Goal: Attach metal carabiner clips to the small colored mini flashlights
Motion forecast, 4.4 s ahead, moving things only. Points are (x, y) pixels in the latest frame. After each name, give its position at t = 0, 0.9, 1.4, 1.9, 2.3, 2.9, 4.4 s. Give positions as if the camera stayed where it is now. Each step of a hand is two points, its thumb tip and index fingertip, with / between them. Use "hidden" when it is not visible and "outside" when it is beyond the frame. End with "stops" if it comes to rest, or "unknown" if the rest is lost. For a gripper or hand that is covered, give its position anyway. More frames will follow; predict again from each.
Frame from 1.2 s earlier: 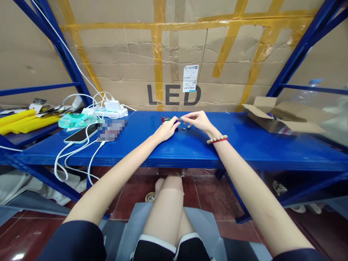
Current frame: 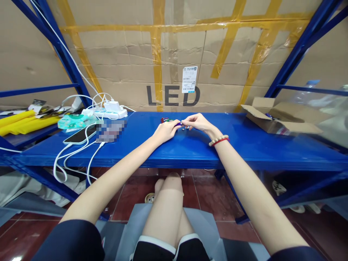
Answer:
right hand: (181, 124)/(183, 126) (180, 128)/(186, 130) (181, 121)/(181, 119) (181, 125)/(182, 124) (181, 127)/(183, 125) (181, 128)/(182, 126) (180, 125)/(181, 123)

